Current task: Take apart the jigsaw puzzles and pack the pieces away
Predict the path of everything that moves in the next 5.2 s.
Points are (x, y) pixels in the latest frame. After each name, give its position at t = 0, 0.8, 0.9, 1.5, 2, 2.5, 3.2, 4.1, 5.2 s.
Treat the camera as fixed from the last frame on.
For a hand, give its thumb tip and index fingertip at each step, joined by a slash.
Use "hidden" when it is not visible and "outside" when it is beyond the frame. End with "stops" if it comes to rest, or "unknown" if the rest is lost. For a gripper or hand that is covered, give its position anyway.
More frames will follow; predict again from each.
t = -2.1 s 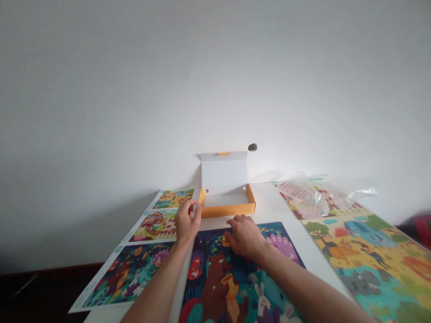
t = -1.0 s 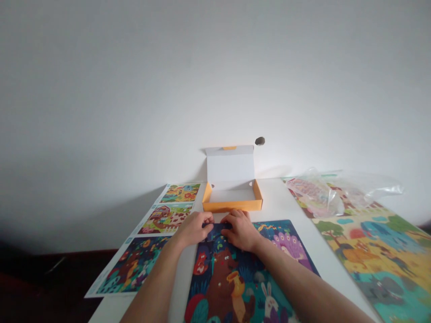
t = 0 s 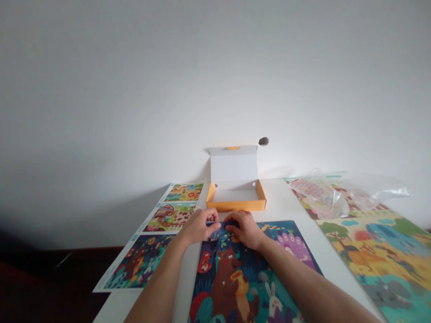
bunch of jigsaw pieces: (220, 231) (221, 233) (221, 233) (220, 233) (220, 232) (220, 226) (222, 221) (220, 214) (226, 219)
left hand: (219, 224)/(216, 225) (220, 226)/(216, 231) (221, 226)/(216, 230) (221, 226)/(216, 231) (221, 225)/(215, 229) (217, 216)/(212, 222) (218, 210)/(219, 217) (224, 210)/(222, 215) (230, 213)/(229, 221)
right hand: (227, 229)/(225, 224) (233, 234)/(224, 226) (230, 237)/(226, 226) (229, 242)/(233, 237) (229, 242)/(234, 239) (231, 233)/(234, 235) (232, 213)/(233, 219) (239, 222)/(238, 220) (231, 222)/(234, 216)

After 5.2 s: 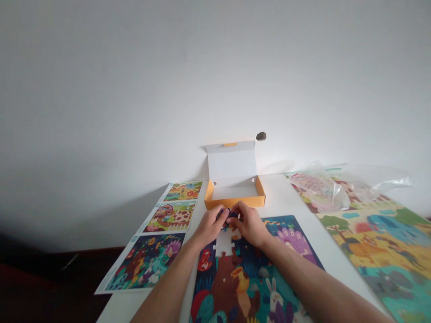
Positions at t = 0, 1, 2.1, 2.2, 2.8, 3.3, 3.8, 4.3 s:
dark forest animal jigsaw puzzle: (257, 269) (256, 269) (244, 259) stops
bunch of jigsaw pieces: (225, 216) (222, 216) (213, 211) (214, 211) (227, 215) (230, 212) (220, 199) (211, 188)
left hand: (229, 210)/(227, 218) (225, 210)/(220, 219) (213, 204)/(211, 205) (214, 204)/(214, 206) (230, 210)/(229, 215) (233, 213)/(232, 213) unknown
right hand: (230, 219)/(232, 213) (224, 304)/(211, 277) (260, 121)/(250, 127) (240, 162)/(242, 160) (286, 246)/(287, 252) (234, 216)/(239, 220) (251, 210)/(245, 208) (247, 217)/(243, 209)

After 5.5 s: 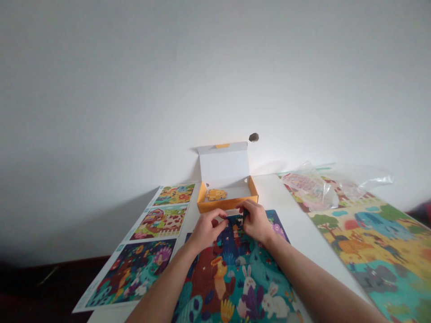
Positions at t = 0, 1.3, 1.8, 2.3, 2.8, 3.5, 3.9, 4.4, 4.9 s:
left hand: (227, 221)/(227, 220) (230, 222)/(230, 222) (230, 221)/(227, 222) (230, 220)/(226, 221) (229, 220)/(225, 221) (229, 220)/(224, 221) (229, 221)/(225, 221) (229, 221)/(225, 222) (235, 227)/(233, 226)
right hand: (250, 221)/(236, 211) (244, 219)/(237, 213) (245, 228)/(237, 230) (243, 209)/(238, 209) (249, 206)/(258, 210) (254, 193)/(262, 205) (256, 193)/(262, 207) (263, 189)/(268, 204) (258, 196)/(251, 214)

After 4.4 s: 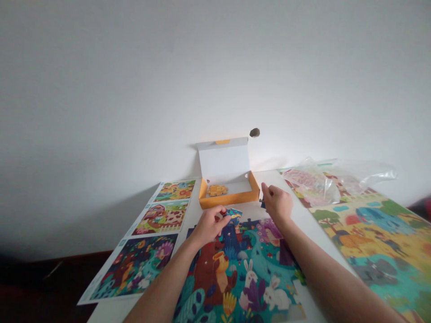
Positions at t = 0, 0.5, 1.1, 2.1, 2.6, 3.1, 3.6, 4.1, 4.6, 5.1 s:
dark forest animal jigsaw puzzle: (240, 259) (240, 259) (240, 259) (240, 259) (240, 259) (240, 259) (240, 259) (240, 259) (238, 258) (236, 247)
bunch of jigsaw pieces: (233, 214) (243, 220) (240, 222) (214, 196) (206, 191) (211, 193) stops
bunch of jigsaw pieces: hidden hidden hidden hidden hidden hidden hidden (229, 231) (230, 227) (230, 218)
left hand: (230, 217)/(226, 218) (236, 222)/(234, 222) (239, 227)/(240, 224) (212, 197)/(209, 194) (202, 193)/(197, 185) (207, 195)/(207, 187) (212, 202)/(216, 196) (226, 232)/(227, 224) (227, 224)/(232, 219) (226, 223)/(230, 214)
right hand: (264, 184)/(269, 200) (260, 191)/(253, 210) (254, 194)/(250, 210) (234, 211)/(229, 210) (235, 217)/(228, 216) (235, 224)/(235, 220) (233, 229)/(234, 222) (237, 225)/(233, 225) (240, 225)/(235, 225) (241, 215)/(233, 212)

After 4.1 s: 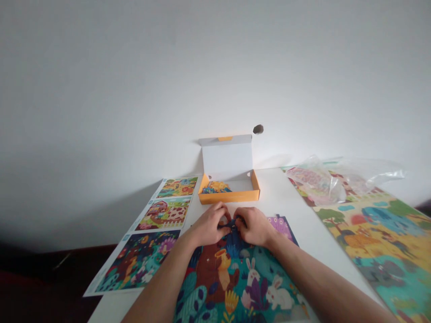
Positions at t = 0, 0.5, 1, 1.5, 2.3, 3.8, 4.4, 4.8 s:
dark forest animal jigsaw puzzle: (241, 257) (241, 256) (239, 244) stops
bunch of jigsaw pieces: (232, 228) (233, 224) (233, 215) (232, 214) (233, 213) (230, 207) (220, 199) (224, 203)
left hand: (228, 229)/(230, 221) (230, 221)/(234, 216) (228, 220)/(233, 212) (227, 217)/(231, 212) (228, 215)/(233, 213) (227, 206)/(227, 204) (217, 199)/(218, 197) (218, 200)/(220, 197)
right hand: (240, 222)/(236, 222) (242, 222)/(238, 223) (243, 212)/(236, 209) (245, 212)/(241, 212) (246, 214)/(241, 214) (246, 205)/(242, 198) (242, 206)/(239, 202) (242, 203)/(240, 200)

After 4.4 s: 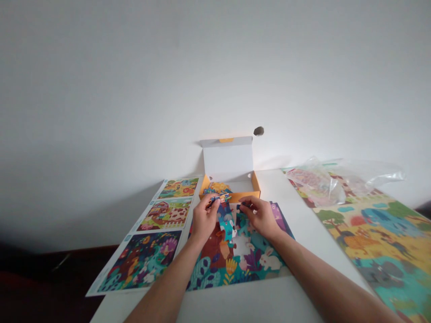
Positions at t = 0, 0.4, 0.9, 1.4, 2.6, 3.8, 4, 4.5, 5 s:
bunch of jigsaw pieces: (221, 200) (225, 204) (230, 207) (227, 201) (225, 207) (227, 212) (222, 210) (210, 204) (224, 212)
left hand: (218, 200)/(219, 198) (219, 200)/(221, 198) (232, 207)/(232, 200) (231, 209)/(227, 196) (221, 199)/(217, 196) (238, 219)/(237, 207) unknown
right hand: (242, 207)/(240, 203) (243, 203)/(241, 201) (242, 201)/(243, 198) (242, 201)/(243, 204) (238, 212)/(240, 204) (238, 212)/(235, 211) (230, 236)/(229, 209) (234, 234)/(221, 222) (234, 219)/(232, 210)

